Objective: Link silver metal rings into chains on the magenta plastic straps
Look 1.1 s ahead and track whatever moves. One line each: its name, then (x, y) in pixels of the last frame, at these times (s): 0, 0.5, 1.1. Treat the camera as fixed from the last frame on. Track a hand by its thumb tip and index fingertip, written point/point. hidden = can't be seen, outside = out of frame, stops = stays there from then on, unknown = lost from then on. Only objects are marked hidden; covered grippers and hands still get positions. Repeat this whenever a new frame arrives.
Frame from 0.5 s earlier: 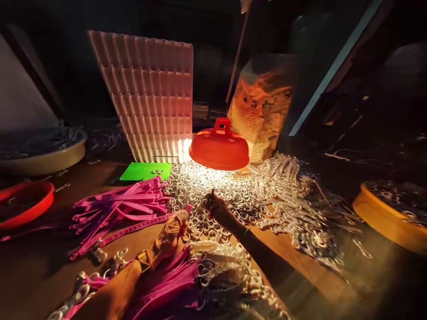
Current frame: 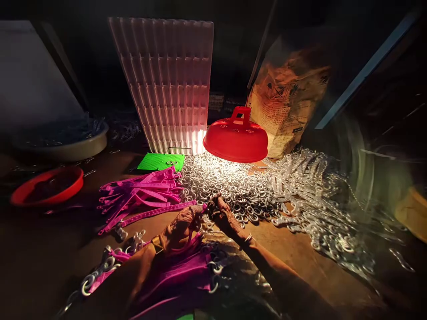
left hand: (204, 208)/(199, 214) (208, 213)/(199, 223) (212, 232)/(202, 242)
right hand: (212, 205)/(211, 206) (211, 213)/(210, 210) (206, 244)/(204, 230)

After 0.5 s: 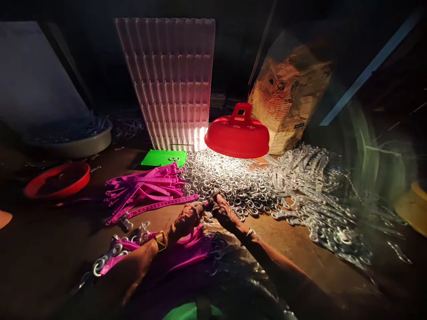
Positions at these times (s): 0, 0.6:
left hand: (209, 204)/(200, 214) (213, 220)/(204, 229)
right hand: (213, 205)/(211, 203) (208, 232)/(205, 220)

